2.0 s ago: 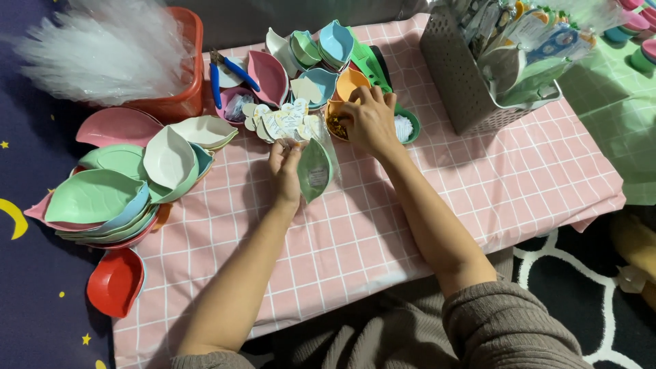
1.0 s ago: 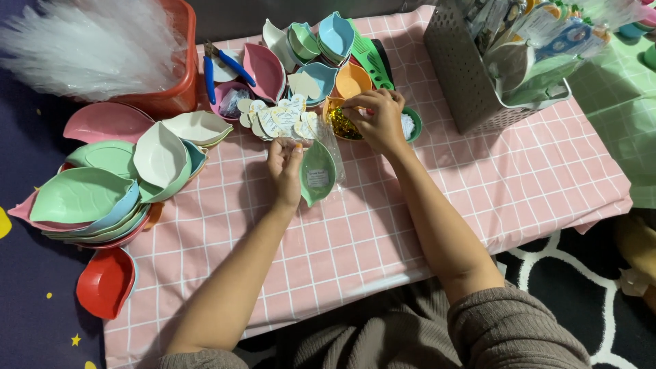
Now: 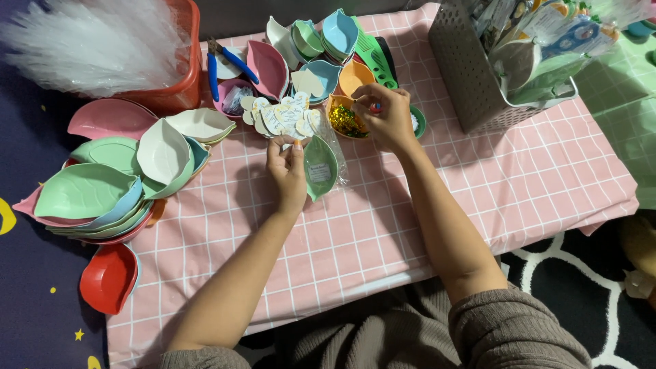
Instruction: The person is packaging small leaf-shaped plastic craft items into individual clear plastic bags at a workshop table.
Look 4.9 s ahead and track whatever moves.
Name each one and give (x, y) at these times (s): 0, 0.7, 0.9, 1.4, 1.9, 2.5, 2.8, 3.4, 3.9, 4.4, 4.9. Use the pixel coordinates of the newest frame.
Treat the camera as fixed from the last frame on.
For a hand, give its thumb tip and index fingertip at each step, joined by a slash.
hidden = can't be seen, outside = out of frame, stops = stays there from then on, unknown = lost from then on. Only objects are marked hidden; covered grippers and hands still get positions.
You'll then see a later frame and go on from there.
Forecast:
green leaf dish in clear plastic bag: (321, 168) (322, 165) (323, 166) (330, 173) (327, 179) (325, 183) (328, 188) (332, 191) (334, 192) (333, 189) (326, 186)
gold twist tie: (355, 107) (342, 135) (334, 130) (313, 139) hidden hidden hidden hidden hidden hidden hidden
left hand: (296, 143)/(294, 141) (294, 143)/(296, 138) (297, 142)/(299, 136) (319, 146)/(308, 139) (306, 147)/(310, 148) (301, 147)/(300, 148) (299, 144)/(298, 146) (299, 145)/(299, 141) (304, 146)/(300, 139) (304, 140)/(296, 137) (307, 139)/(294, 131)
right hand: (354, 108)/(352, 99) (347, 134)/(347, 129) (341, 124)/(338, 128) (319, 135)/(319, 136) (314, 143)/(312, 147) (311, 143)/(311, 149) (307, 150)/(309, 151) (309, 152)/(313, 156) stops

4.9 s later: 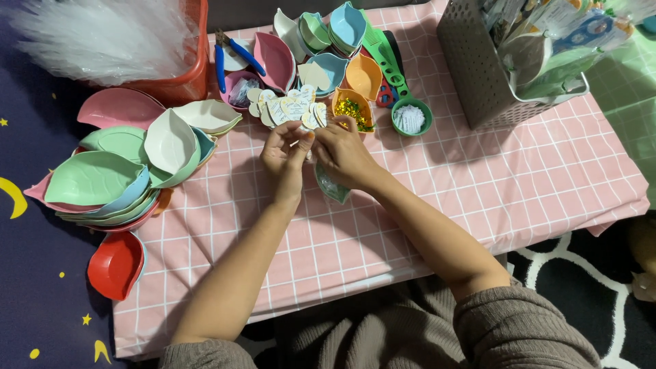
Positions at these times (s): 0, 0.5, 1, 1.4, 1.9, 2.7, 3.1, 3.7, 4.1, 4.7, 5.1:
green leaf dish in clear plastic bag: (330, 180) (325, 176) (327, 190) (329, 187) (321, 181) (322, 177) (322, 176) (312, 177) (311, 174) (319, 170) (319, 168)
gold twist tie: hidden hidden hidden (337, 145) (332, 143) (319, 140) (314, 142) (313, 145) (313, 141) stops
left hand: (312, 133)/(299, 124) (313, 135)/(320, 137) (335, 153)/(335, 155) (324, 165)/(331, 159) (316, 153)/(323, 149) (315, 143)/(312, 130) (313, 140)/(306, 134) (308, 139)/(299, 138) (307, 136)/(304, 135) (314, 133)/(305, 127) (313, 133)/(307, 129)
right hand: (314, 148)/(318, 152) (313, 134)/(303, 136) (324, 148)/(317, 155) (337, 134)/(331, 134) (337, 145)/(338, 142) (322, 138)/(322, 138) (315, 141)/(318, 141) (309, 146)/(315, 126) (310, 143)/(317, 124) (313, 136)/(321, 117) (311, 135)/(318, 119)

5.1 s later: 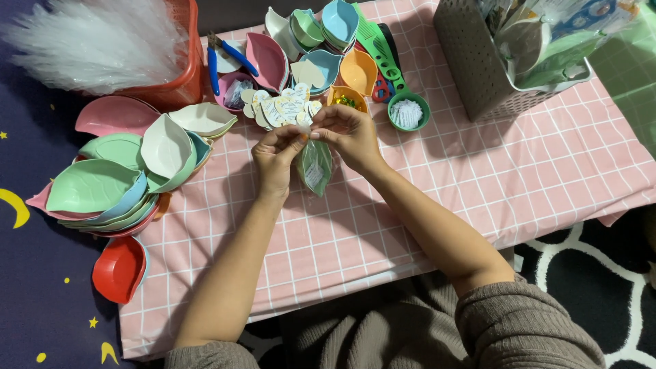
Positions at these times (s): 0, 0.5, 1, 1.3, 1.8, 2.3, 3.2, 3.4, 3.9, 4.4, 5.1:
green leaf dish in clear plastic bag: (315, 167) (315, 168) (318, 171) (316, 169) (318, 170) (317, 176) (323, 174) (322, 174) (325, 178) (317, 180) (314, 186)
left hand: (307, 132)/(301, 128) (307, 134)/(302, 130) (308, 133)/(291, 129) (304, 132)/(287, 128) (310, 134)/(290, 130) (314, 135)/(297, 133) (311, 140)/(301, 132) (311, 141)/(305, 135) (311, 139)/(308, 138) (303, 143)/(302, 142) (302, 154)/(307, 136)
right hand: (305, 134)/(311, 117) (307, 135)/(311, 119) (307, 137)/(309, 123) (307, 134)/(310, 119) (305, 138)/(305, 120) (310, 143)/(309, 138) (308, 136)/(307, 138) (308, 134)/(306, 124) (308, 138)/(302, 126) (304, 143)/(302, 140) (304, 146)/(304, 152)

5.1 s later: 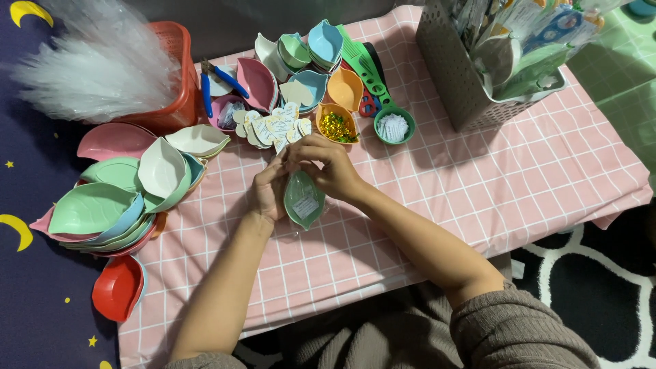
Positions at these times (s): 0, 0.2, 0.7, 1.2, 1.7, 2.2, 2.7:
green leaf dish in clear plastic bag: (303, 199) (301, 201) (304, 190) (349, 158) (356, 163) (357, 181) (358, 181)
left hand: (291, 169)/(295, 151) (291, 170)/(296, 155) (299, 160)/(302, 148) (318, 167)/(325, 153) (348, 191)/(339, 161) (355, 219)/(346, 183) (355, 236)/(331, 202)
right hand: (290, 161)/(291, 167) (290, 165)/(289, 172) (299, 155)/(296, 159) (340, 116)/(341, 116) (348, 125)/(348, 108) (357, 148)/(348, 135) (441, 181)/(438, 173)

